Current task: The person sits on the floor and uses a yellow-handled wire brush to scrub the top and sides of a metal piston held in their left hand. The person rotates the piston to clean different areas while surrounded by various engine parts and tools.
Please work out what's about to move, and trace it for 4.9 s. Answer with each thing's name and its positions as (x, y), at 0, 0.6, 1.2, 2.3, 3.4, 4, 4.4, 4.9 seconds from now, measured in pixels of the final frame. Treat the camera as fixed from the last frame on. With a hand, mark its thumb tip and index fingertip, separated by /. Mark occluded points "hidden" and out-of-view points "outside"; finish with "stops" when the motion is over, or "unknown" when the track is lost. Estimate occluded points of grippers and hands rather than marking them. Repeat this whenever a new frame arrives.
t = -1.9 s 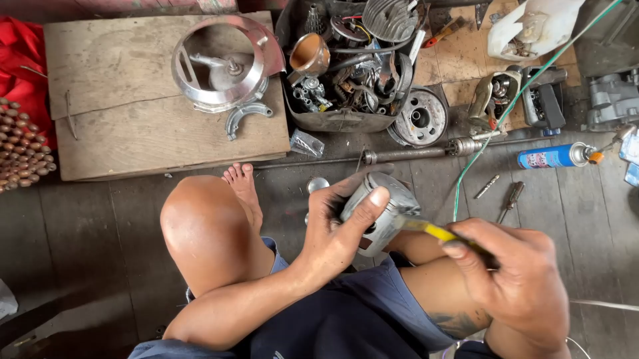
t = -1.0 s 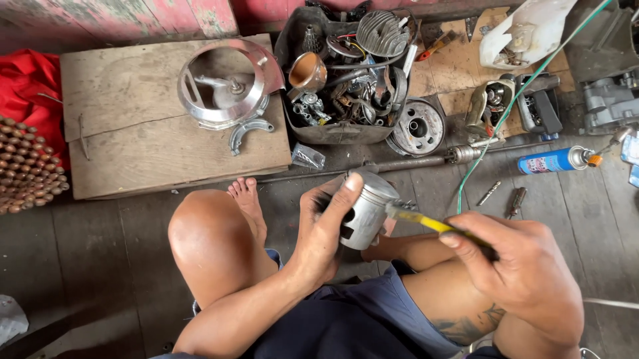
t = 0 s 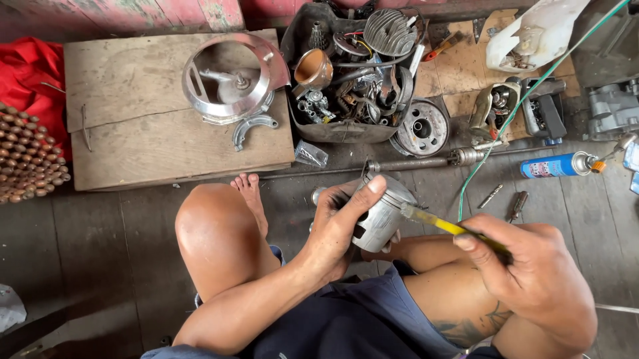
yellow-handled wire brush: (455, 230) (432, 230) (440, 229) (460, 235) (468, 230) (461, 233) (456, 230) (448, 234)
left hand: (382, 178)/(396, 212) (393, 186)/(390, 219) (378, 180)/(406, 205) (386, 193)/(391, 191) (373, 193)/(397, 201) (367, 193)/(396, 196) (364, 187)/(398, 195) (375, 192)/(393, 192)
right hand: (463, 244)/(465, 240) (439, 243)/(446, 246) (445, 240)/(448, 243) (467, 245)/(471, 247) (472, 241)/(476, 246) (467, 243)/(467, 243) (461, 240)/(465, 247) (451, 243)/(455, 245)

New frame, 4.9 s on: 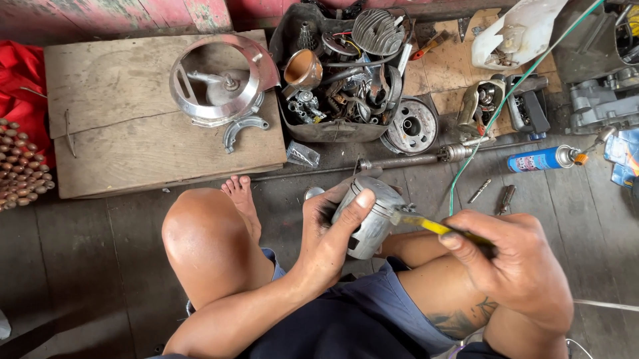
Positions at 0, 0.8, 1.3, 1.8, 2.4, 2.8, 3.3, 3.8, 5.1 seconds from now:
yellow-handled wire brush: (442, 230) (436, 219) (432, 225) (423, 232) (437, 228) (432, 228) (460, 221) (439, 223) (440, 228)
left hand: (370, 192)/(387, 191) (378, 182)/(382, 214) (368, 191)/(369, 165) (375, 190)/(372, 160) (365, 189)/(368, 162) (371, 191)/(371, 163) (364, 187)/(375, 162) (370, 207)/(375, 179) (384, 186)/(393, 220)
right hand: (445, 240)/(449, 242) (438, 229)/(446, 237) (437, 233)/(442, 239) (429, 241)/(435, 249) (441, 242)/(440, 244) (437, 239)/(443, 244) (467, 231)/(465, 239) (446, 230)/(444, 237) (443, 238)/(447, 239)

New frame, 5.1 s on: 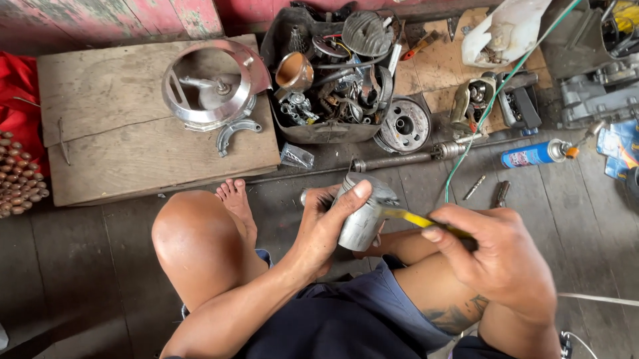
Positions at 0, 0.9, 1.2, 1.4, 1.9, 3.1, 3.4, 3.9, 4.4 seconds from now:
yellow-handled wire brush: (424, 222) (433, 223) (430, 218) (438, 220) (462, 193) (430, 228) (442, 215) (437, 218) (434, 223)
left hand: (366, 183)/(378, 216) (356, 179)/(380, 211) (356, 176)/(377, 215) (352, 176)/(378, 211) (379, 207)/(365, 191) (362, 188)/(381, 215) (352, 193)/(381, 187) (349, 187)/(373, 198) (363, 192)/(378, 215)
right hand: (427, 232)/(432, 233) (438, 233)/(441, 235) (434, 230)/(435, 227) (444, 233)/(453, 237) (467, 203)/(466, 203) (430, 240)/(430, 238) (446, 227)/(449, 226) (438, 230)/(442, 229) (435, 235)/(441, 241)

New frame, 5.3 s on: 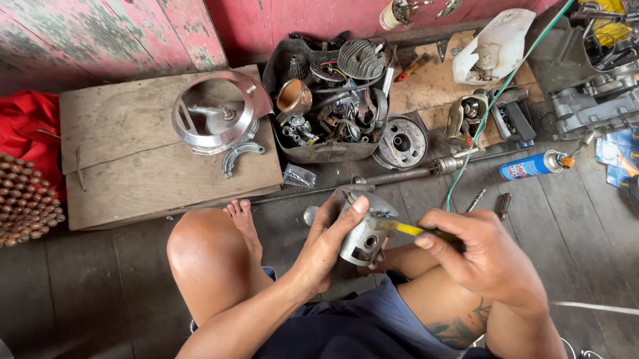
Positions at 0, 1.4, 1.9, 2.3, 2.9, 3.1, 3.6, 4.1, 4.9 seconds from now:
yellow-handled wire brush: (415, 231) (428, 235) (429, 234) (430, 233) (418, 238) (445, 221) (427, 232) (434, 231) (424, 232)
left hand: (364, 200)/(363, 199) (350, 192)/(369, 232) (346, 189)/(374, 232) (347, 192)/(376, 228) (348, 192)/(374, 227) (341, 185)/(379, 213) (381, 229)/(376, 222) (387, 234)/(357, 187) (381, 232)/(341, 182)
right hand: (419, 240)/(424, 246) (430, 246)/(432, 248) (431, 247)/(432, 242) (431, 244)/(434, 244) (420, 248)/(426, 247) (451, 231)/(462, 236) (431, 243)/(436, 243) (437, 243)/(448, 247) (428, 243)/(434, 244)

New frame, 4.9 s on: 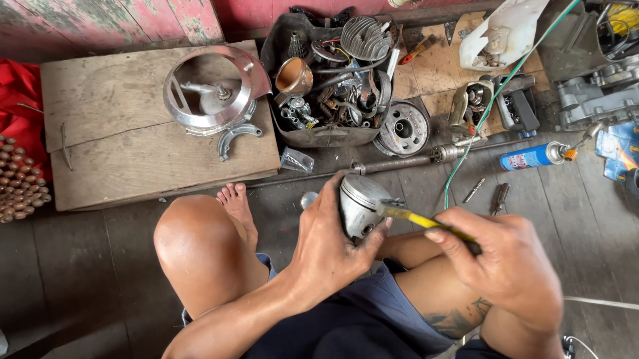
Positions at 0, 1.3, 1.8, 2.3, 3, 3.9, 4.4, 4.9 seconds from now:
silver metal piston: (363, 209) (362, 202) (365, 204) (365, 215) (360, 216) (367, 222) stops
yellow-handled wire brush: (428, 223) (428, 220) (434, 214) (456, 203) (441, 222) (437, 227) (441, 228) (442, 233)
left hand: (385, 223)/(343, 169) (380, 218)/(335, 162) (388, 215)/(341, 163) (382, 218)/(373, 189) (357, 188)/(384, 218) (364, 191)/(393, 223) (360, 192)/(397, 220) (359, 189)/(392, 221)
right hand: (433, 235)/(438, 236) (435, 231)/(445, 235) (439, 231)/(438, 229) (474, 207)/(463, 218) (441, 233)/(447, 235) (440, 238)/(451, 242) (444, 241)/(452, 244) (444, 244)/(447, 247)

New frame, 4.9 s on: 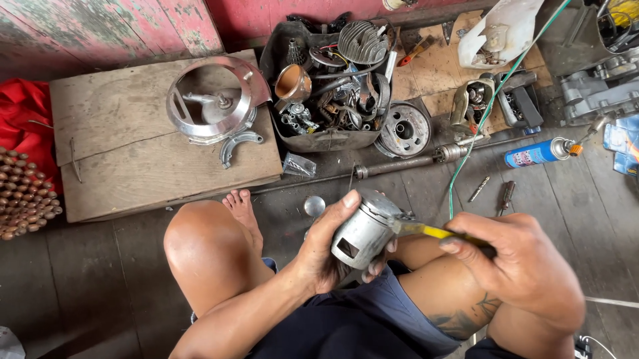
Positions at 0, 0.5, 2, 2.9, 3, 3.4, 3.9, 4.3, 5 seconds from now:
yellow-handled wire brush: (442, 234) (436, 234) (436, 228) (433, 229) (446, 233) (434, 228) (427, 229) (445, 235) (439, 237)
left hand: (357, 193)/(392, 224) (362, 207)/(376, 228) (378, 207)/(366, 234) (372, 203)/(386, 210) (370, 202)/(385, 202) (369, 200)/(389, 202) (372, 202)/(372, 226) (353, 193)/(392, 220) (350, 188)/(399, 225)
right hand: (445, 246)/(449, 248) (439, 246)/(446, 246) (440, 239)/(455, 247) (438, 241)/(453, 247) (452, 244)/(465, 250) (439, 238)/(452, 244) (431, 238)/(445, 243) (450, 246)/(458, 248) (441, 248)/(451, 250)

